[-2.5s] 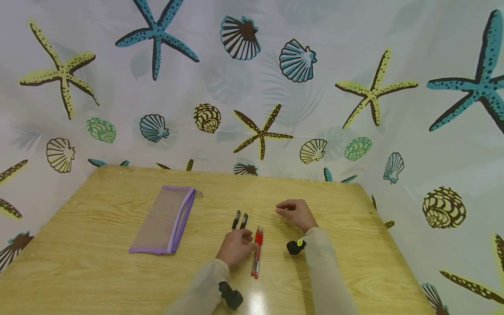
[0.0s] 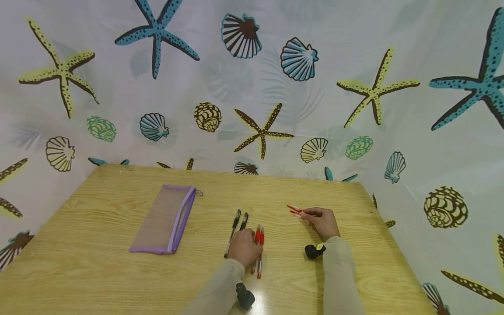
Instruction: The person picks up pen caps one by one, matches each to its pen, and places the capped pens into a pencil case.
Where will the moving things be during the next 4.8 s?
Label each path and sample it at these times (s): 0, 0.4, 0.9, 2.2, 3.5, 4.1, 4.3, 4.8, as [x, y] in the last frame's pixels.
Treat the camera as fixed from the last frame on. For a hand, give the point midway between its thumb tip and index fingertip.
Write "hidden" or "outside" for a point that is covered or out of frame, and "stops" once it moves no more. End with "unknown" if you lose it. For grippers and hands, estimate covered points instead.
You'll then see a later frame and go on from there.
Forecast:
clear pen cap with red clip: [298, 214] [297, 214] [298, 215] [295, 213] [273, 215] [268, 217] [267, 218] [264, 220]
right hand: [302, 210] [301, 210] [300, 213] [298, 212] [279, 211] [273, 211] [272, 212] [268, 211]

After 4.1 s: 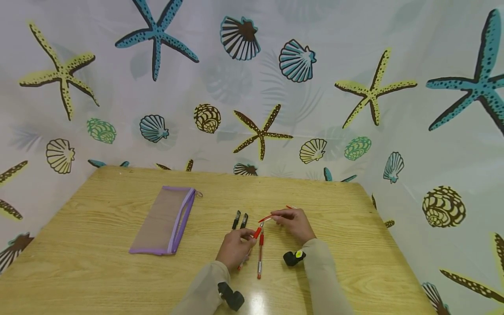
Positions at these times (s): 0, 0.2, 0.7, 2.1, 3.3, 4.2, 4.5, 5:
clear pen cap with red clip: [268, 218] [266, 219] [264, 221] [260, 222] stops
right hand: [273, 212] [271, 212] [267, 212] [265, 212] stops

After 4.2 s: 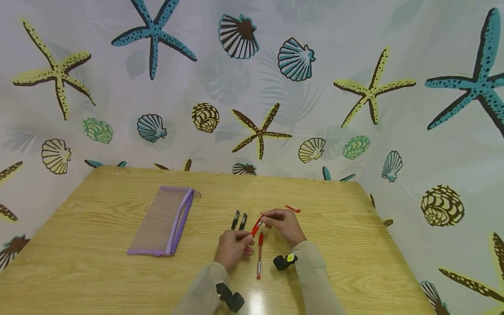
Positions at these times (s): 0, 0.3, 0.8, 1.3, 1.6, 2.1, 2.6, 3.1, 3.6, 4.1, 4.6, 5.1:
clear pen cap with red clip: [258, 223] [259, 223] [258, 222] [256, 222] [255, 222] [252, 222] stops
right hand: [263, 213] [264, 212] [261, 213] [261, 212] [258, 211] [254, 213] [252, 213] [252, 214] [253, 213] [258, 210] [271, 205] [289, 201]

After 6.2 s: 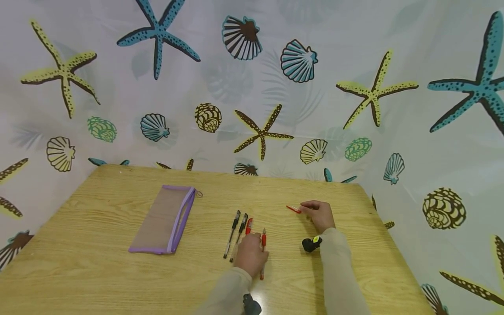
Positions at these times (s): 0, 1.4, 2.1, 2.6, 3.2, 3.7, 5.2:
clear pen cap with red clip: [294, 209] [293, 209] [293, 210] [293, 211] [289, 212] [285, 213] [270, 222]
right hand: [300, 203] [297, 205] [295, 207] [295, 209] [292, 211] [288, 208] [274, 210]

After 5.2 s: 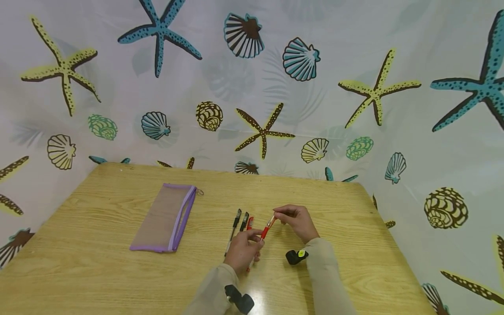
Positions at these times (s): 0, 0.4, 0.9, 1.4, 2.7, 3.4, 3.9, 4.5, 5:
clear pen cap with red clip: [272, 220] [270, 223] [268, 224] [268, 228] stops
right hand: [276, 208] [273, 212] [270, 211] [269, 215] [268, 220] stops

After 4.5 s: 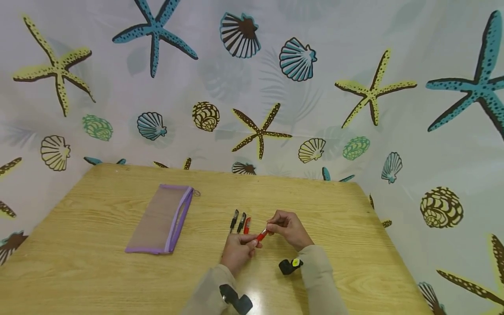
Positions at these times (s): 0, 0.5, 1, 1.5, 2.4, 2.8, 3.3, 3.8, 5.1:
clear pen cap with red clip: [265, 232] [264, 230] [264, 227] [264, 224] [263, 220] [263, 220] [260, 223] stops
right hand: [267, 223] [268, 220] [267, 215] [266, 211] [265, 205] [263, 207] [260, 211] stops

